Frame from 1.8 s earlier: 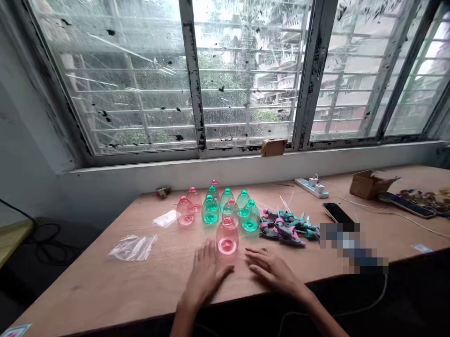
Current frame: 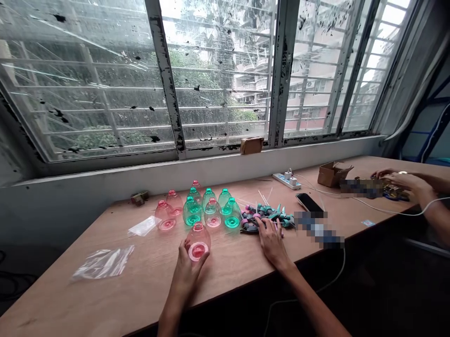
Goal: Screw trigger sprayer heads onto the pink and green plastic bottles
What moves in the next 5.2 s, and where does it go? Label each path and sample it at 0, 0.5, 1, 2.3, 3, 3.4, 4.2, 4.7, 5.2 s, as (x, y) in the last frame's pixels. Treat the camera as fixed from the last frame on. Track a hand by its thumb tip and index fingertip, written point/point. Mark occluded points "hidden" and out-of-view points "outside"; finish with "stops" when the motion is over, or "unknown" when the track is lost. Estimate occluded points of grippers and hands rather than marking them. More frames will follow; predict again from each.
pink translucent plastic bottle: (198, 242) (199, 243) (200, 242) (214, 249) (213, 250) stops
pink and grey trigger sprayer head: (265, 225) (264, 227) (265, 231) (245, 246) stops
left hand: (204, 252)/(189, 237) (204, 252)/(190, 235) (202, 252)/(188, 237) (210, 264)/(199, 235) (209, 259)/(197, 236) (215, 268)/(198, 236) (208, 259)/(198, 237) (207, 257)/(202, 239) (204, 254)/(200, 240)
right hand: (262, 230)/(254, 218) (261, 226)/(262, 218) (265, 223)/(260, 222) (236, 249)/(237, 241) (233, 251)/(236, 248) stops

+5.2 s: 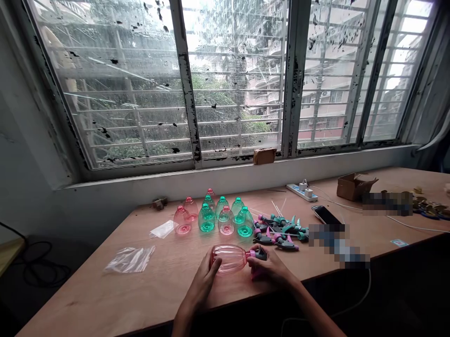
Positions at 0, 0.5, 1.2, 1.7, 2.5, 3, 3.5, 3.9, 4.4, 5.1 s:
left hand: (219, 258)/(215, 244) (221, 259)/(216, 244) (224, 263)/(217, 244) (220, 259)/(217, 245) (224, 265)/(213, 242) (226, 268)/(215, 243) (230, 273)/(212, 241) (223, 262)/(217, 244) (222, 261)/(218, 245) (227, 268)/(216, 243)

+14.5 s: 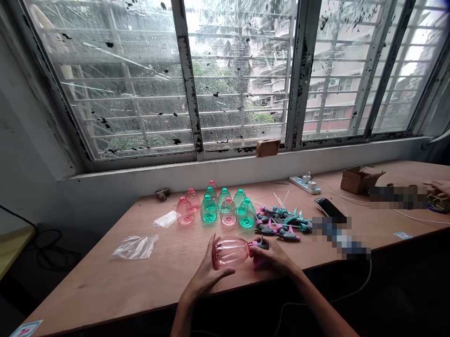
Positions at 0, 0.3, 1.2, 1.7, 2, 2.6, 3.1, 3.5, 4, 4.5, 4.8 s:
left hand: (232, 265)/(215, 232) (229, 258)/(218, 233) (225, 253)/(218, 234) (231, 264)/(220, 238) (225, 254)/(220, 236) (226, 256)/(218, 235) (219, 248)/(217, 236) (222, 251)/(217, 235) (223, 251)/(215, 233) (227, 257)/(217, 234) (227, 256)/(218, 233)

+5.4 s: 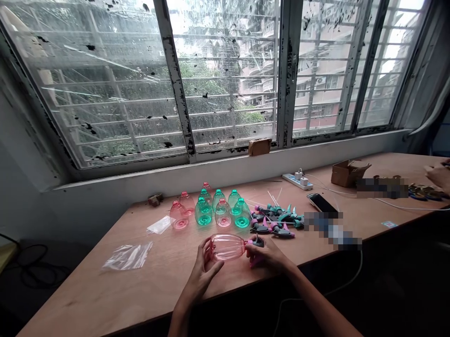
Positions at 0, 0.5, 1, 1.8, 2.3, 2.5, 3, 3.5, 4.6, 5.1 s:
pink translucent plastic bottle: (227, 247) (228, 249) (228, 248) (229, 248) (229, 246) (229, 248) (229, 249) (230, 250) (229, 254) (214, 260)
pink and grey trigger sprayer head: (256, 242) (258, 243) (258, 243) (258, 242) (259, 241) (257, 242) (258, 243) (258, 244) (257, 246) (245, 261)
left hand: (221, 259)/(212, 236) (223, 262)/(212, 236) (221, 260)/(212, 238) (222, 261)/(214, 237) (221, 261)/(214, 238) (219, 257)/(211, 237) (219, 258)/(213, 237) (220, 260)/(213, 238) (225, 270)/(215, 239) (193, 245)/(204, 239)
right hand: (247, 246)/(249, 248) (248, 245)/(249, 249) (248, 245)/(249, 250) (248, 244)/(250, 249) (248, 243)/(250, 244) (248, 244)/(250, 245) (248, 245)/(250, 246) (249, 245)/(250, 246) (251, 238)/(253, 250) (235, 260)/(233, 260)

